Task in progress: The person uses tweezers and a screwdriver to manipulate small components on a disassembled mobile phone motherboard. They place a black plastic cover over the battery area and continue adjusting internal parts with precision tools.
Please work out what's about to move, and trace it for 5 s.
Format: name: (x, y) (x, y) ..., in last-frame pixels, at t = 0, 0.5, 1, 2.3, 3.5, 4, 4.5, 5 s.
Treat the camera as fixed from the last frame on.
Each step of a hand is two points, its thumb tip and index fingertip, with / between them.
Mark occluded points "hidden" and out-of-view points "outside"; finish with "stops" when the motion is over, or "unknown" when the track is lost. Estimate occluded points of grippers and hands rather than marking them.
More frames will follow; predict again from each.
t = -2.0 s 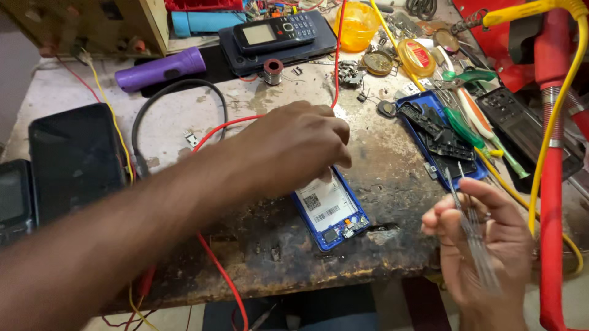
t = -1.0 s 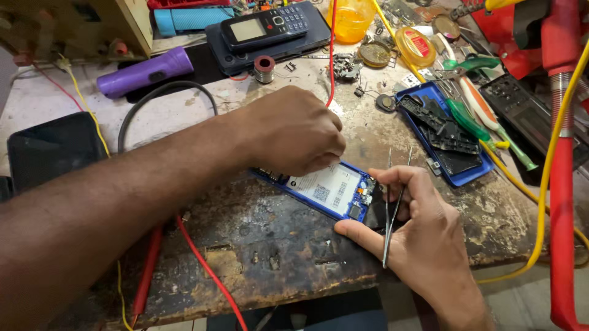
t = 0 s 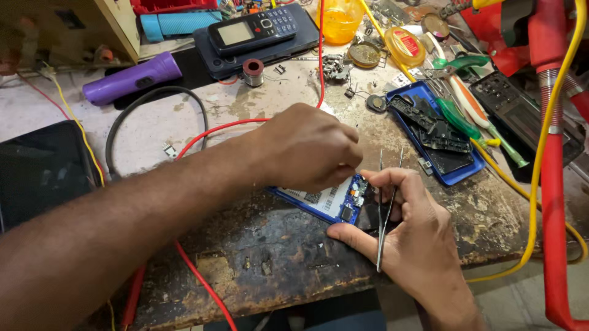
black metal tweezers: (385, 210) (466, 222) (443, 211) (473, 177) (451, 198) (460, 176) (453, 174) (451, 177)
left hand: (347, 169)/(336, 167) (346, 171)/(348, 168) (351, 173)/(351, 168) (353, 174)/(356, 170) stops
right hand: (334, 230)/(377, 179) (421, 187)/(424, 165) (402, 184)/(399, 170) (436, 171)/(420, 160) (392, 204)/(399, 196) (402, 187)/(408, 177) (395, 181)/(404, 169) (393, 181)/(398, 170)

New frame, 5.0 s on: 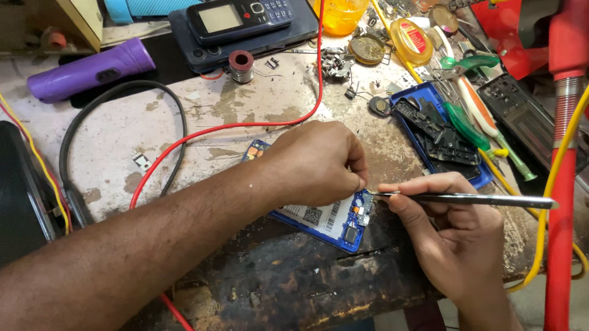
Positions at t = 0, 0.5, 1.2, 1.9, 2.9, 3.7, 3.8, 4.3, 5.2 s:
opened blue smartphone: (310, 200) (310, 200) (311, 201) (311, 201) (307, 198) (310, 202) (300, 205) (297, 201) (300, 195)
black metal tweezers: (463, 199) (462, 193) (458, 170) (460, 180) (427, 258) (389, 251) (391, 253) (390, 254) (395, 235)
left hand: (354, 185)/(357, 184) (354, 185)/(357, 185) (353, 187)/(356, 186) (356, 187)/(357, 185) (349, 184)/(358, 182) (358, 189)/(368, 181) (347, 208)/(369, 190) outside/(355, 325) (375, 273)/(362, 218)
right hand: (399, 198)/(404, 186) (398, 197)/(408, 185) (399, 186)/(406, 174) (401, 191)/(409, 179) (401, 241)/(398, 215) (380, 237)/(378, 209) (382, 242)/(372, 209) (378, 235)/(370, 210) (390, 237)/(376, 205)

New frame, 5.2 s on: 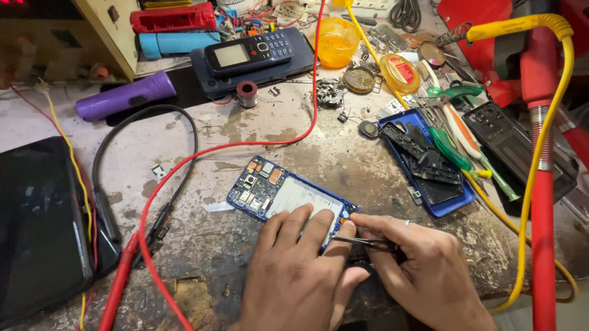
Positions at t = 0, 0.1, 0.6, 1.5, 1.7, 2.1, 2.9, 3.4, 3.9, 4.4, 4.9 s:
opened blue smartphone: (293, 204) (290, 203) (290, 202) (292, 202) (291, 202) (289, 204) (277, 204) (276, 206) (316, 192) stops
black metal tweezers: (379, 244) (383, 243) (384, 229) (374, 258) (374, 247) (426, 180) (431, 185) (413, 188) (418, 204) (488, 209) (482, 210)
left hand: (358, 277)/(346, 225) (353, 269)/(345, 226) (349, 266)/(338, 233) (342, 257)/(340, 238) (342, 259)/(342, 235) (342, 260)/(346, 237) (319, 275)/(326, 239) (283, 294)/(304, 255) (283, 256)/(295, 233) (308, 243)/(293, 239) (312, 244)/(295, 238)
right hand: (375, 246)/(362, 215) (376, 250)/(361, 213) (374, 235)/(355, 216) (383, 259)/(353, 220) (384, 255)/(353, 222) (437, 195)/(403, 190) (397, 204)/(397, 191) (384, 210)/(382, 203) (378, 222)/(381, 211) (435, 215)/(420, 208) (418, 226)/(411, 207)

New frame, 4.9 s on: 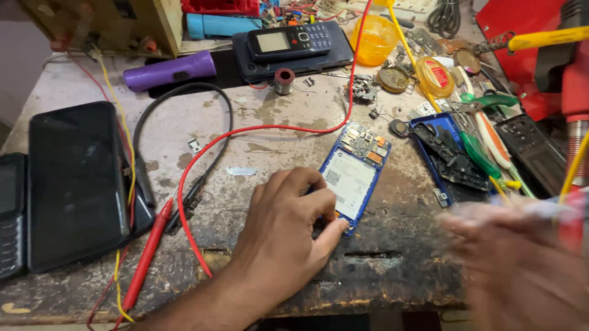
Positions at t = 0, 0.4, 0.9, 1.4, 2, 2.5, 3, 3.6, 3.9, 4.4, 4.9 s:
black metal tweezers: (525, 213) (436, 208) (449, 208) (421, 198) (418, 199) (418, 199) (421, 191) (417, 188) (419, 193) (421, 207) (421, 207)
left hand: (343, 229)/(327, 221) (343, 230)/(328, 220) (343, 230)/(328, 223) (341, 231)/(335, 220) (340, 230)/(336, 219) stops
right hand: (453, 224)/(446, 205) (408, 230)/(411, 193) (407, 225)/(422, 210) (394, 221)/(410, 202) (394, 218)/(409, 203) (390, 218)/(406, 201) (388, 216)/(401, 198) (383, 215)/(394, 195) (383, 218)/(395, 198) stops

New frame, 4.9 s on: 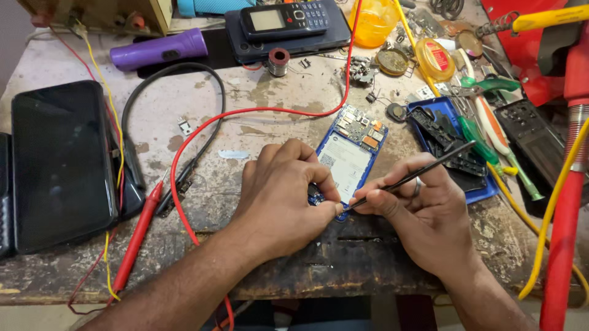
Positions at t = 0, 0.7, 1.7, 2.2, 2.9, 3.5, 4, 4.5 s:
black metal tweezers: (410, 177) (430, 168) (434, 157) (392, 158) (403, 169) stops
narrow black plastic speaker cover: (429, 126) (429, 126) (429, 126) (429, 126) (367, 172) (342, 199) (328, 201) (328, 200)
left hand: (335, 212)/(332, 200) (332, 210)/(336, 198) (315, 235)/(316, 195) (332, 229)/(317, 166) (301, 194)/(304, 158) (312, 184)/(329, 170) (293, 198)/(311, 166) (303, 207)/(316, 159)
right hand: (378, 194)/(392, 177) (387, 189)/(399, 177) (387, 189)/(392, 173) (405, 180)/(417, 160) (393, 197)/(389, 174) (374, 228)/(371, 206) (349, 225)/(352, 203) (347, 229)/(350, 207)

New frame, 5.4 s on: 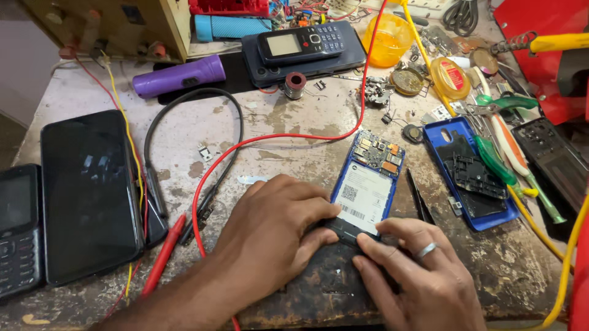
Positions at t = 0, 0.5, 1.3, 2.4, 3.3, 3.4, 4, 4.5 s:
opened blue smartphone: (365, 188) (364, 191) (367, 190) (377, 187) (338, 204) (336, 204) (342, 198) (337, 195)
narrow black plastic speaker cover: (351, 232) (353, 236) (351, 235) (367, 234) hidden hidden hidden hidden
wide black plastic motherboard cover: (479, 177) (479, 177) (479, 177) (477, 172) (470, 168) (473, 169) (447, 173) (369, 196)
left hand: (333, 240)/(334, 212) (328, 238)/(331, 222) (307, 244)/(339, 228) (394, 256)/(334, 164) (348, 253)/(354, 200) (353, 249)/(359, 195) (368, 250)/(357, 147) (353, 240)/(351, 138)
right hand: (363, 260)/(364, 235) (406, 256)/(384, 236) (387, 260)/(370, 247) (484, 192)/(491, 168) (479, 192)/(486, 182) (480, 192)/(487, 184) (473, 173)/(469, 158) (390, 192)/(388, 175)

